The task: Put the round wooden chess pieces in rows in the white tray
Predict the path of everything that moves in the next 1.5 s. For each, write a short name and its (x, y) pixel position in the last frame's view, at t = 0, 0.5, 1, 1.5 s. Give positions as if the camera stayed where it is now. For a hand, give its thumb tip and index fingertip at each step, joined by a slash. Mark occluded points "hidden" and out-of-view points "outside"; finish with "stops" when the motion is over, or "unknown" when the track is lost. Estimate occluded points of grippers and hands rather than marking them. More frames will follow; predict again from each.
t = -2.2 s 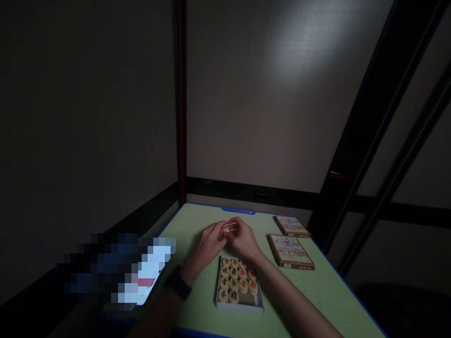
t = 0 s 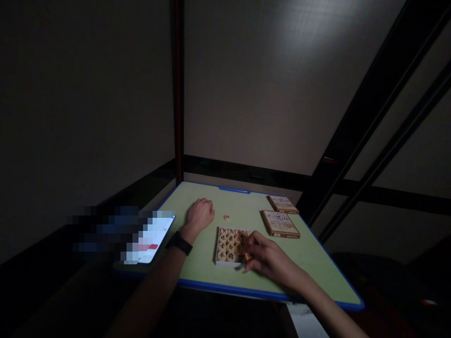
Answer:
round wooden chess piece: (227, 217) (227, 217) (225, 218) (241, 212)
round wooden chess piece: hidden (206, 220) (208, 217) (230, 220)
left hand: (209, 209)/(211, 211) (203, 207)/(201, 209) (210, 221)/(209, 219) (231, 225)/(235, 220)
right hand: (242, 267)/(240, 259) (240, 277)/(238, 265) (227, 218)/(223, 215) (242, 211)/(235, 210)

